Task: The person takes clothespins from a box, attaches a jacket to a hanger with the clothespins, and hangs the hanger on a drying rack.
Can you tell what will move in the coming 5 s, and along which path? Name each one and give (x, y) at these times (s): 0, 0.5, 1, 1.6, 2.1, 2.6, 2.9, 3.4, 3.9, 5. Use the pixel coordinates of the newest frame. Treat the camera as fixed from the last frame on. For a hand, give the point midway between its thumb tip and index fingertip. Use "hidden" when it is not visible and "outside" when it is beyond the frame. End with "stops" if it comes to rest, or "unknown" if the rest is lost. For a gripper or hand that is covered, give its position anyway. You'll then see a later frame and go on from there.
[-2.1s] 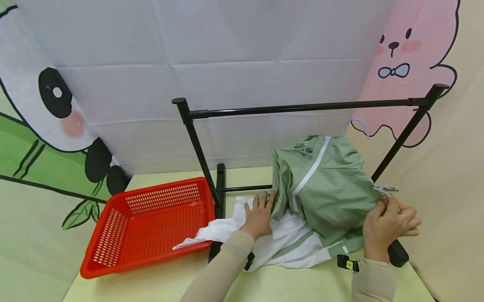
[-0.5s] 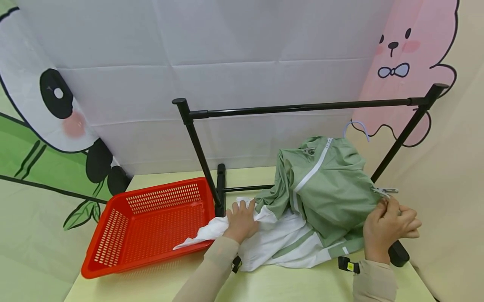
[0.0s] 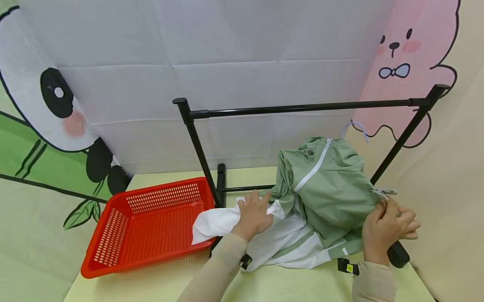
green and white jacket pinned to a blue hanger: (319, 201) (320, 202) (319, 202) (315, 203) (310, 204) (306, 205) (303, 207) (299, 209) (295, 211) (292, 214)
left hand: (263, 202) (279, 195) (286, 198) (271, 202) (269, 206) (267, 203) (263, 196) (258, 187) (255, 189) (254, 196)
right hand: (378, 198) (375, 197) (372, 197) (369, 197) (364, 196) (359, 195) (352, 195) (344, 199) (339, 203) (338, 199)

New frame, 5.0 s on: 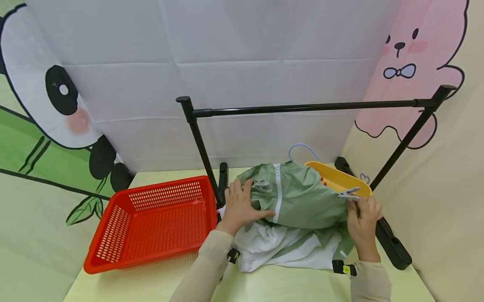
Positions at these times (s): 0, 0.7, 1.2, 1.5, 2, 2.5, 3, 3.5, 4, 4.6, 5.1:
green and white jacket pinned to a blue hanger: (293, 214) (291, 215) (290, 215) (288, 216) (287, 216) (286, 216) (284, 214) (284, 213) (282, 210) (282, 206) (280, 204)
left hand: (256, 196) (252, 203) (250, 202) (247, 199) (243, 197) (240, 197) (236, 196) (233, 195) (229, 193) (225, 189) (221, 189)
right hand: (341, 199) (336, 197) (333, 197) (331, 197) (328, 196) (326, 195) (325, 194) (326, 189) (338, 186) (351, 180) (369, 175)

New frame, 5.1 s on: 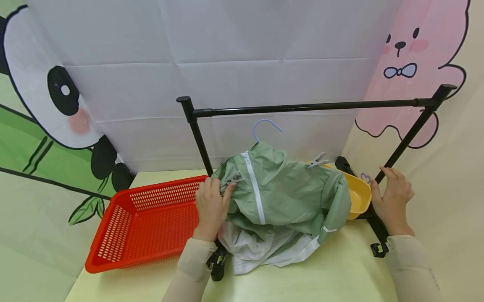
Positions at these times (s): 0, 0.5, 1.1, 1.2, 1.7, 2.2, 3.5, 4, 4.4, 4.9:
green and white jacket pinned to a blue hanger: (279, 204) (277, 202) (275, 199) (275, 198) (274, 197) (272, 195) (268, 191) (266, 190) stops
left hand: (221, 188) (219, 187) (215, 184) (215, 184) (213, 183) (211, 180) (208, 173) stops
right hand: (369, 175) (379, 171) (382, 167) (383, 166) (387, 162) stops

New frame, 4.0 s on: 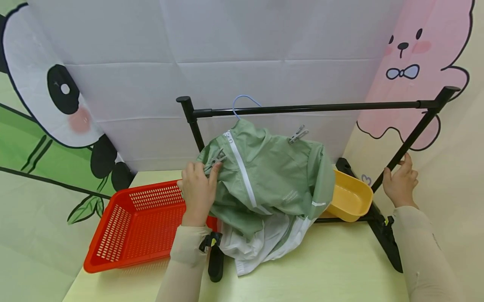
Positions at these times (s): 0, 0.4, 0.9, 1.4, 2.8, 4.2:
right hand: (390, 161) (389, 161) (390, 161) (389, 162) (388, 163) (382, 168)

